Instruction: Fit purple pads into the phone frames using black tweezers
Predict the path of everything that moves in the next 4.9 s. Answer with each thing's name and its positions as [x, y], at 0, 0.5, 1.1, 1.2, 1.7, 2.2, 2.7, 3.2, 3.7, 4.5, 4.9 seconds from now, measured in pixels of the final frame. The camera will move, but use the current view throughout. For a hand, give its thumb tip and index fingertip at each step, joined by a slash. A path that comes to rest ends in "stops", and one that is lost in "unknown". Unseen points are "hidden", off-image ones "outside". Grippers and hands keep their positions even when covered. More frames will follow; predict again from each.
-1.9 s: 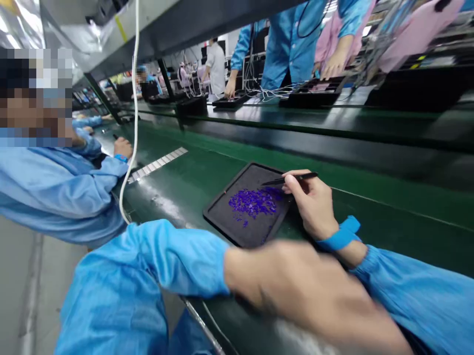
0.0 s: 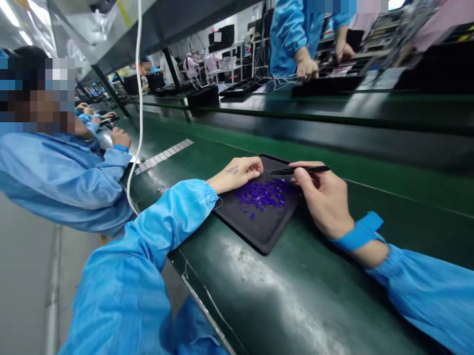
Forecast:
black tweezers: [299, 171] [302, 171] [302, 170] [303, 170] [285, 183] [272, 190] [265, 195] [269, 193] [280, 188] [271, 193] [271, 193]
left hand: [258, 174]/[261, 174] [250, 167]/[254, 168] [243, 172]/[252, 176] [244, 170]/[252, 173] [245, 165]/[252, 163] [249, 166]/[255, 165] [247, 164]/[254, 163] stops
right hand: [297, 169]/[290, 165] [296, 167]/[291, 164] [297, 167]/[291, 164] [297, 167]/[290, 164] [280, 181]/[275, 176] [266, 192]/[262, 187] [261, 198]/[253, 189] [265, 195]/[258, 191] [274, 186]/[268, 186] [267, 195]/[260, 192] [267, 194]/[261, 191]

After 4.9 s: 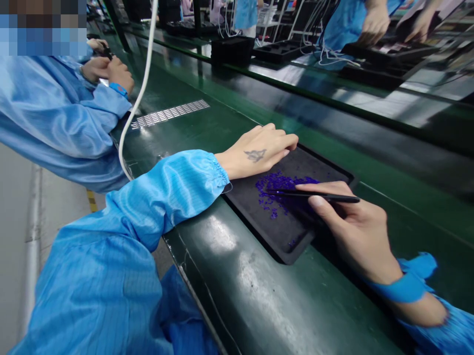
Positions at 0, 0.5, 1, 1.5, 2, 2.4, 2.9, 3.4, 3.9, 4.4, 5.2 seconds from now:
black tweezers: [314, 195] [311, 193] [310, 195] [306, 194] [311, 189] [326, 188] [337, 187] [338, 188] [345, 189] [350, 189] [369, 184]
right hand: [308, 195]/[298, 189] [306, 195]/[296, 183] [303, 198]/[292, 186] [302, 198]/[291, 183] [308, 193]/[298, 181] [323, 186]/[312, 177] [333, 182]/[317, 182] [335, 183]/[322, 182] [340, 183]/[324, 185] [346, 182]/[329, 185] [375, 174]/[354, 174]

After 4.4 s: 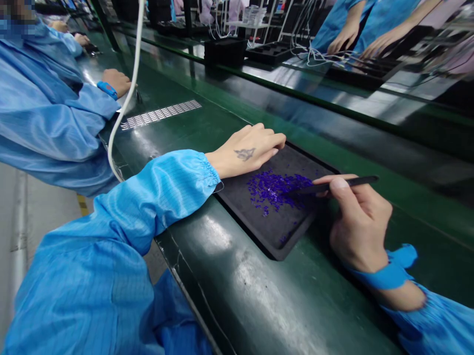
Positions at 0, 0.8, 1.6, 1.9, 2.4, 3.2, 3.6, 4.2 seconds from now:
black tweezers: [335, 184] [351, 179] [361, 215] [351, 219] [354, 217] [354, 218] [349, 218] [337, 214]
left hand: [274, 150]/[276, 151] [273, 142]/[276, 143] [283, 159]/[286, 163] [284, 163]/[287, 166] stops
right hand: [331, 178]/[316, 181] [357, 170]/[338, 170] [345, 210]/[340, 201] [335, 213]/[331, 203] [334, 211]/[333, 201] [337, 212]/[334, 201] [333, 214]/[328, 204] [326, 210]/[320, 199]

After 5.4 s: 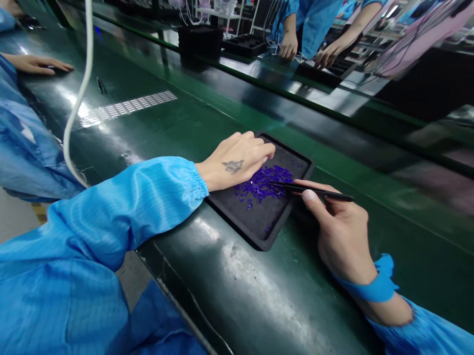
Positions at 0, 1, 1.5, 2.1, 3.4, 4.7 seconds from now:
black tweezers: [310, 190] [301, 190] [302, 192] [303, 196] [333, 192] [334, 188]
left hand: [264, 156]/[266, 159] [264, 155]/[266, 158] [263, 155]/[266, 157] [257, 151]/[265, 156] [256, 142]/[262, 140] [244, 149]/[237, 144]
right hand: [301, 189]/[296, 180] [293, 194]/[289, 176] [294, 195]/[287, 180] [296, 197]/[286, 186] [326, 186]/[316, 181] [337, 180]/[318, 182]

